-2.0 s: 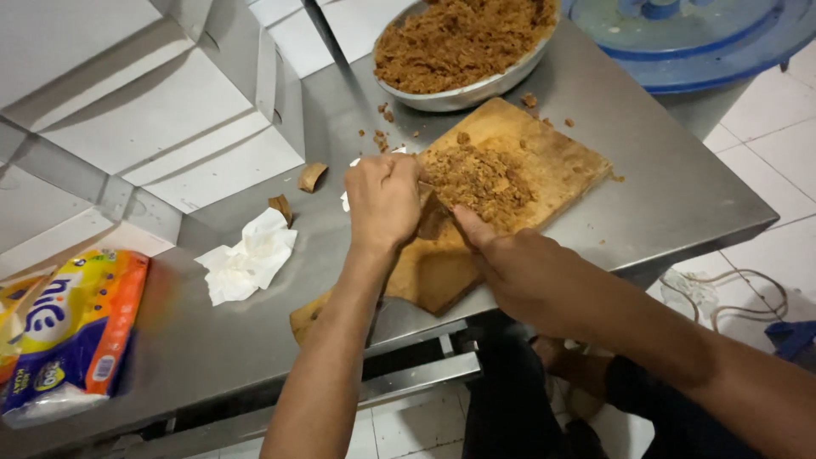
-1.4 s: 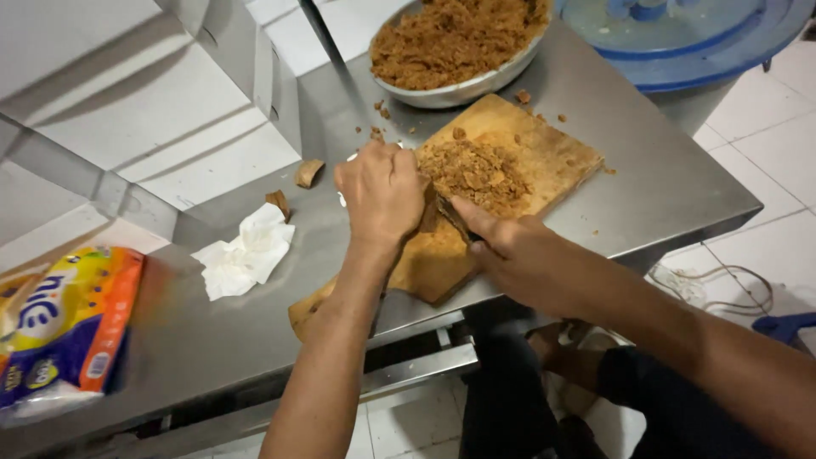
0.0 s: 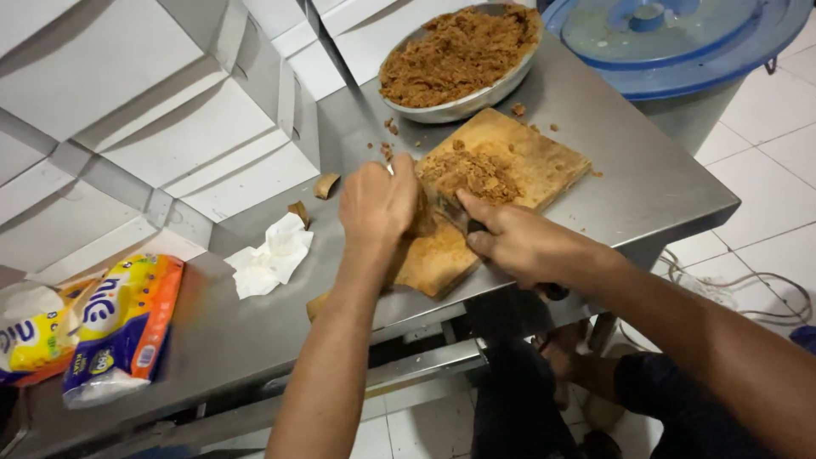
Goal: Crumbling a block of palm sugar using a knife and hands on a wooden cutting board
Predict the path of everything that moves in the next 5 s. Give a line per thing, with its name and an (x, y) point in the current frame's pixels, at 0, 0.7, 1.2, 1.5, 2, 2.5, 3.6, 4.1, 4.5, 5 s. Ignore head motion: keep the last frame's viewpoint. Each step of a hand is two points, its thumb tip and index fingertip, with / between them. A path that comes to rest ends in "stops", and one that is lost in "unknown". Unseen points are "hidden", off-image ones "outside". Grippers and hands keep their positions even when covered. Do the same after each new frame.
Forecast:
kitchen knife with black handle: (456, 215) (443, 221) (443, 188) (438, 195) (445, 226) (430, 199) (458, 221) (465, 190) (468, 224) (458, 197)
brown block of palm sugar: (421, 213) (420, 219) (415, 205) (419, 213) (417, 211) (416, 214) (441, 211) (409, 215) (427, 212) (383, 190)
left hand: (399, 163)/(395, 192) (401, 178)/(403, 201) (381, 157)/(372, 139) (401, 171)/(416, 137) (397, 170)/(397, 157) (399, 171)/(400, 131) (425, 178)/(431, 146) (387, 185)/(397, 153) (441, 225)/(414, 178) (397, 200)/(386, 176)
right hand: (475, 247)/(455, 207) (461, 257)/(436, 225) (463, 219)/(440, 174) (451, 228)/(441, 174) (466, 259)/(442, 211) (444, 229)/(433, 175) (480, 269)/(460, 209) (490, 217)/(470, 171) (487, 257)/(466, 204) (496, 234)/(458, 189)

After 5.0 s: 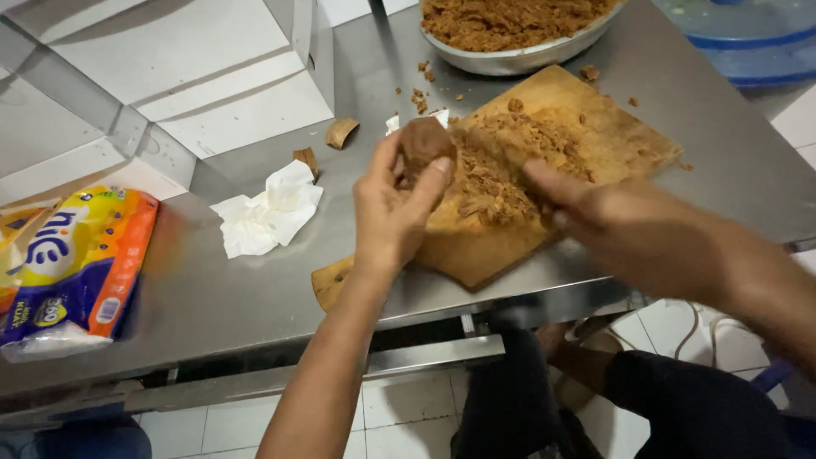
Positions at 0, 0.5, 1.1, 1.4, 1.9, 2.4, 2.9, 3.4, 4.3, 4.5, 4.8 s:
kitchen knife with black handle: (520, 172) (500, 180) (492, 181) (481, 206) (470, 209) (472, 192) (495, 209) (484, 185) (467, 195) (468, 209) (494, 208)
brown block of palm sugar: (427, 150) (407, 159) (402, 162) (394, 165) (388, 160) (389, 160) (426, 193) (439, 193) (446, 202) (443, 206) (449, 209)
left hand: (446, 166)/(430, 134) (418, 157)/(406, 138) (404, 151)/(403, 142) (396, 151)/(395, 146) (390, 150)/(387, 155) (392, 153)/(385, 153) (439, 212)/(401, 192) (445, 169)/(440, 161) (431, 169)/(437, 139) (431, 165)/(436, 162) (453, 167)/(445, 185)
right hand: (563, 224)/(518, 162) (557, 236)/(507, 173) (525, 225)/(498, 169) (537, 259)/(496, 193) (521, 261)/(482, 198) (510, 230)/(478, 180) (520, 245)/(495, 193) (513, 233)/(498, 176) (507, 249)/(475, 176) (501, 253)/(472, 190) (514, 238)/(489, 188)

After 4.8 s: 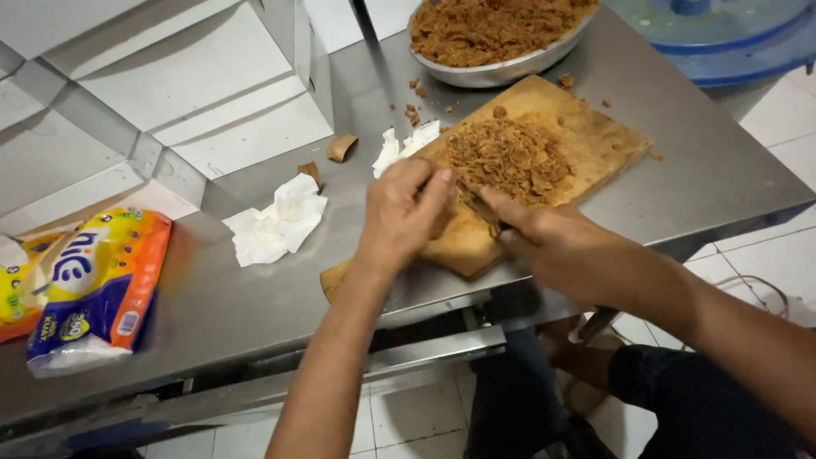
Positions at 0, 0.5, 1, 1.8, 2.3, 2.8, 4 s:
kitchen knife with black handle: (481, 207) (464, 189) (464, 192) (464, 200) (467, 183) (466, 188) (466, 189)
left hand: (441, 172)/(436, 189) (438, 162)/(424, 182) (440, 162)/(425, 190) (437, 165)/(443, 142) (430, 157)/(431, 118) (426, 154)/(433, 120) (405, 139)/(403, 118)
right hand: (500, 232)/(476, 189) (492, 228)/(471, 175) (480, 235)/(469, 178) (478, 236)/(462, 181) (495, 229)/(474, 172) (486, 222)/(468, 173) (500, 232)/(478, 178)

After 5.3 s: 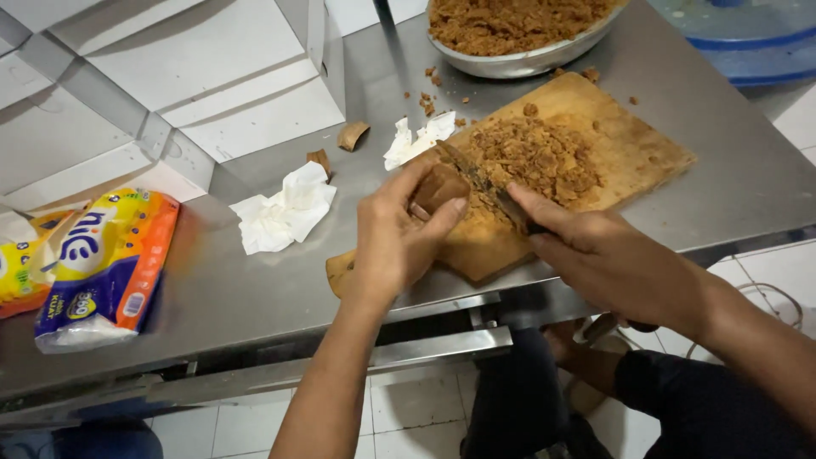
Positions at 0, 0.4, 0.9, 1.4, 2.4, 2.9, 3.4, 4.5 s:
kitchen knife with black handle: (501, 201) (494, 192) (489, 214) (484, 222) (473, 224) (504, 193) (480, 187) (468, 206)
brown block of palm sugar: (440, 190) (452, 188) (464, 207) hidden hidden (458, 199) (456, 202) (457, 208)
left hand: (458, 209)/(438, 163) (468, 183)/(452, 164) (454, 150)/(496, 138) (466, 140)/(492, 126) (465, 144)/(478, 118) (428, 122)/(457, 106) (466, 223)/(441, 187) (450, 206)/(454, 165)
right hand: (532, 239)/(504, 183) (528, 248)/(509, 185) (522, 263)/(490, 197) (519, 287)/(490, 211) (528, 296)/(484, 214) (547, 228)/(510, 174) (547, 272)/(494, 184) (565, 308)/(485, 209)

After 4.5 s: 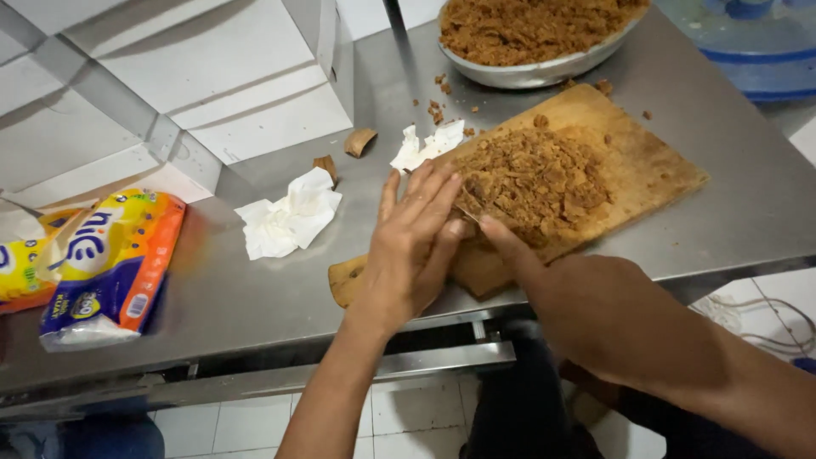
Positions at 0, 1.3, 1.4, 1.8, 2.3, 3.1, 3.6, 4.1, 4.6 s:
kitchen knife with black handle: (472, 218) (473, 233) (472, 235) (468, 234) (481, 233) (475, 217) (466, 210) (470, 215) (475, 224)
brown block of palm sugar: (460, 222) hidden hidden (429, 235) (455, 225) (446, 223) (447, 216) hidden hidden
left hand: (453, 220)/(458, 178) (454, 233)/(448, 189) (454, 233)/(448, 191) (434, 239)/(423, 184) (444, 231)/(441, 185) (436, 222)/(436, 201) (451, 226)/(439, 189) (446, 159)/(442, 124) (416, 153)/(442, 112)
right hand: (567, 325)/(489, 222) (537, 302)/(485, 225) (549, 326)/(483, 226) (516, 286)/(479, 222) (531, 277)/(483, 212) (523, 272)/(494, 203) (512, 272)/(479, 204) (508, 265)/(475, 199) (536, 278)/(479, 203)

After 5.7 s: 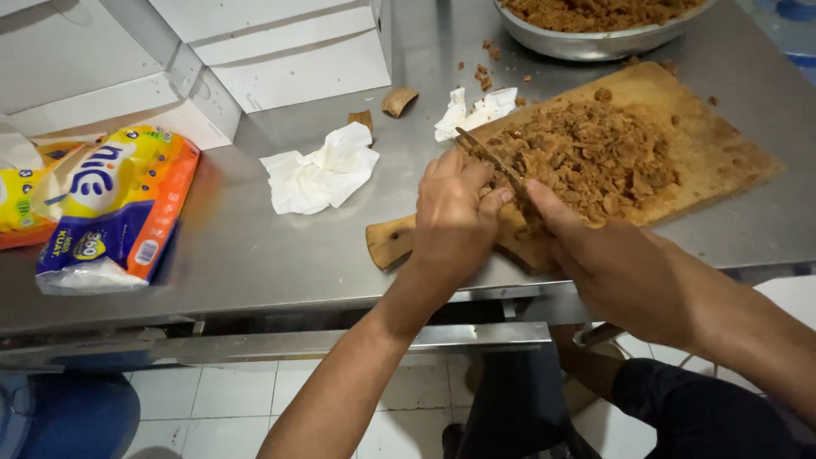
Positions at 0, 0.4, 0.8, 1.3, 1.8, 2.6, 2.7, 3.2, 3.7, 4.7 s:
kitchen knife with black handle: (518, 189) (521, 192) (537, 197) (562, 189) (615, 160) (577, 185) (576, 183) (685, 149) (680, 160) (614, 168)
left hand: (509, 195)/(492, 189) (432, 163)/(450, 155) (436, 185)/(453, 166) (426, 185)/(437, 179) (514, 146)/(492, 163) (546, 187)/(549, 144) (548, 185)/(547, 152) (558, 194)/(552, 178) (563, 171)/(583, 149) (577, 174)/(579, 148)
right hand: (576, 260)/(530, 179) (559, 244)/(534, 183) (578, 254)/(552, 178) (609, 248)/(579, 173) (656, 217)/(634, 140) (621, 246)/(587, 174) (624, 248)/(588, 173) (723, 219)/(709, 141) (703, 219)/(693, 150) (655, 219)/(617, 153)

